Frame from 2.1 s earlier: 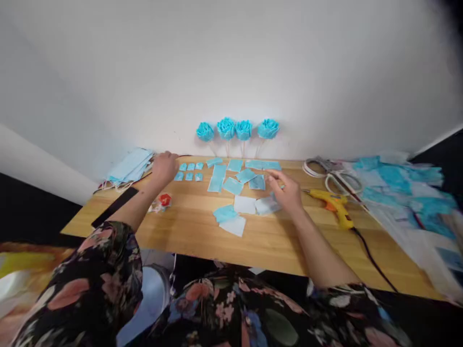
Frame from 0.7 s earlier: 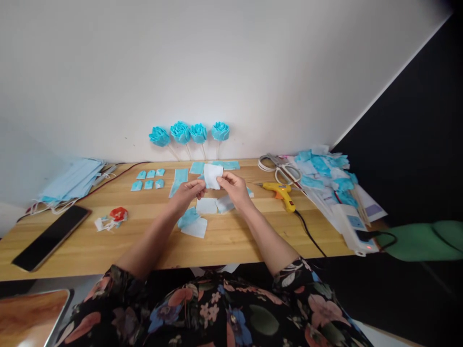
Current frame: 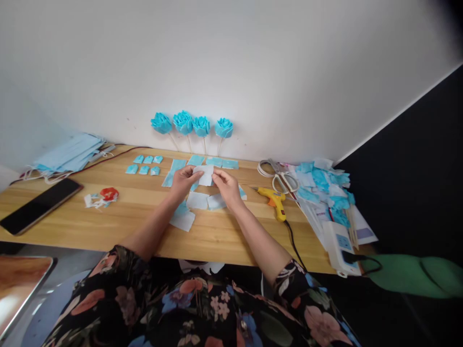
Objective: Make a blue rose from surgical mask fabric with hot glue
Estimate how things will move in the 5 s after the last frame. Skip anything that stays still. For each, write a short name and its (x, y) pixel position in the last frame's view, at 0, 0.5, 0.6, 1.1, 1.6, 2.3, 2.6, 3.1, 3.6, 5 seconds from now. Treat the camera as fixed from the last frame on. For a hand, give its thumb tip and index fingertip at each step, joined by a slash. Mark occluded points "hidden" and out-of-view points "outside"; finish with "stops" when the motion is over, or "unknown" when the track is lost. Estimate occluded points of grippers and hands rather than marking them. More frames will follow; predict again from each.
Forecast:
blue and white mask fabric square: (204, 174) (204, 176) (204, 176) (194, 176) (198, 176) (195, 183) (199, 182) (198, 185) (197, 186) (196, 188)
left hand: (206, 171)/(200, 175) (200, 171)/(198, 177) (197, 168)/(197, 173) (192, 177)/(195, 160) (190, 173)/(193, 160) (191, 183)/(193, 167) (184, 176)/(185, 171) (192, 183)/(193, 183) (191, 184)/(192, 187) (189, 185)/(189, 188)
right hand: (212, 175)/(209, 174) (211, 178)/(212, 183) (214, 177)/(213, 180) (208, 173)/(204, 165) (203, 174)/(205, 179) (196, 182)/(197, 184) (196, 182)/(198, 184) (196, 185)/(199, 190) (197, 186)/(204, 194) (195, 188)/(202, 194)

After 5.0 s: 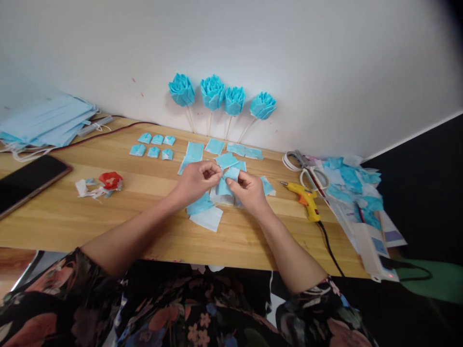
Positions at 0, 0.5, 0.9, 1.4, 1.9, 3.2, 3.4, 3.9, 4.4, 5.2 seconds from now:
blue and white mask fabric square: (228, 180) (229, 180) (223, 171) (234, 168) (224, 169) (226, 173) stops
left hand: (220, 175)/(219, 180) (223, 171)/(220, 177) (221, 166)/(218, 173) (213, 156)/(214, 164) (223, 170)/(218, 176) (225, 177)/(210, 184) (226, 176)/(214, 183) (229, 176)/(220, 181) (224, 173)/(219, 177) (225, 173)/(224, 175)
right hand: (227, 180)/(234, 188) (228, 177)/(228, 182) (224, 180)/(224, 177) (232, 176)/(235, 176) (229, 176)/(229, 166) (231, 175)/(226, 179) (232, 174)/(227, 179) (234, 173)/(230, 176) (238, 169)/(235, 171) (246, 163)/(236, 156)

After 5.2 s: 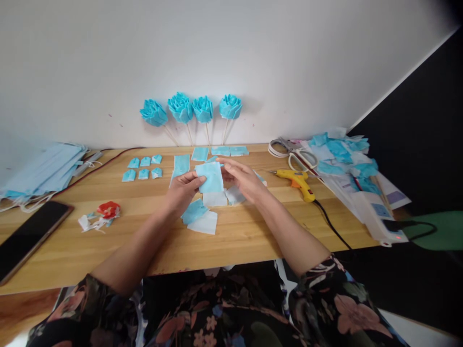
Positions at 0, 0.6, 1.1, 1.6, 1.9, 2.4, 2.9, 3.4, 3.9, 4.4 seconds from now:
blue and white mask fabric square: (210, 177) (214, 177) (213, 180) (214, 179) (212, 173) (222, 166) (220, 171) stops
left hand: (207, 178)/(207, 180) (209, 180)/(207, 180) (207, 182)/(208, 185) (206, 184)/(207, 187) (206, 180)/(207, 183) (118, 160)/(119, 167) (98, 187)/(91, 189) (92, 174)/(95, 183) (113, 174)/(110, 178) (123, 177)/(116, 176)
right hand: (225, 164)/(217, 159) (219, 173)/(214, 163) (213, 177)/(209, 167) (214, 182)/(206, 167) (215, 180)/(206, 161) (226, 166)/(226, 147) (224, 168)/(222, 157) stops

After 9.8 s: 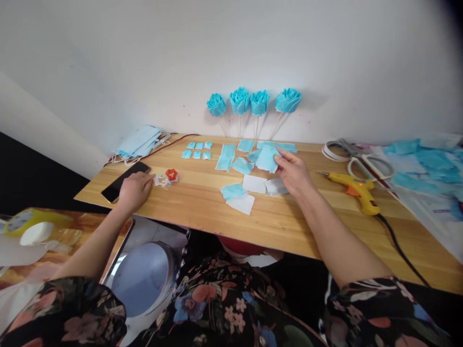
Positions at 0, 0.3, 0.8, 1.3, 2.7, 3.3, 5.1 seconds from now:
blue and white mask fabric square: (268, 158) (272, 156) (292, 148) (284, 152) (285, 187) (281, 188) (291, 202)
small white fabric scrap: (156, 179) (156, 179) (160, 174) (156, 169) (153, 159) (167, 162) (164, 161)
left hand: (152, 180)/(154, 177) (154, 179)/(154, 181) (157, 172)/(152, 177) (151, 167)/(157, 166) (153, 164)/(150, 160) (157, 163)/(162, 169) (164, 164)/(160, 166)
right hand: (273, 155)/(272, 150) (278, 151)/(277, 147) (299, 143)/(298, 138) (291, 148)/(290, 143) (295, 184)/(287, 171) (282, 175)/(283, 177) (297, 192)/(283, 182)

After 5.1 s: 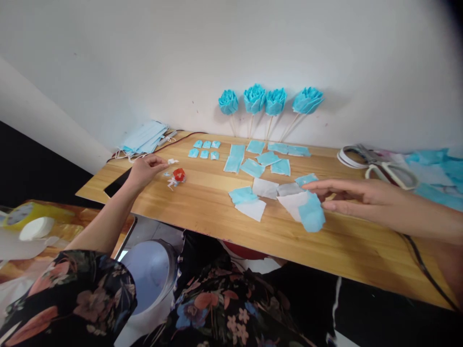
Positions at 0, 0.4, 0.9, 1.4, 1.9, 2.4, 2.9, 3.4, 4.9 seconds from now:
blue and white mask fabric square: (310, 212) (312, 209) (306, 211) (306, 209) (303, 210) (305, 210) (307, 210) (307, 210) (277, 184)
small white fabric scrap: (171, 161) (167, 165) (168, 173) (169, 159) (168, 170) stops
left hand: (170, 163)/(166, 165) (165, 162)/(168, 164) (172, 166)/(168, 165) (167, 156)/(168, 166) (169, 161)/(170, 158) (166, 156)/(169, 155) (172, 164)/(172, 149) (167, 154)/(169, 149) (278, 168)/(275, 157)
right hand: (320, 202)/(300, 189) (320, 201)/(300, 188) (316, 202)/(296, 188) (313, 201)/(294, 189) (312, 203)/(291, 188) (313, 201)/(293, 185) (313, 201)/(294, 187) (314, 202)/(294, 187) (284, 183)/(275, 157)

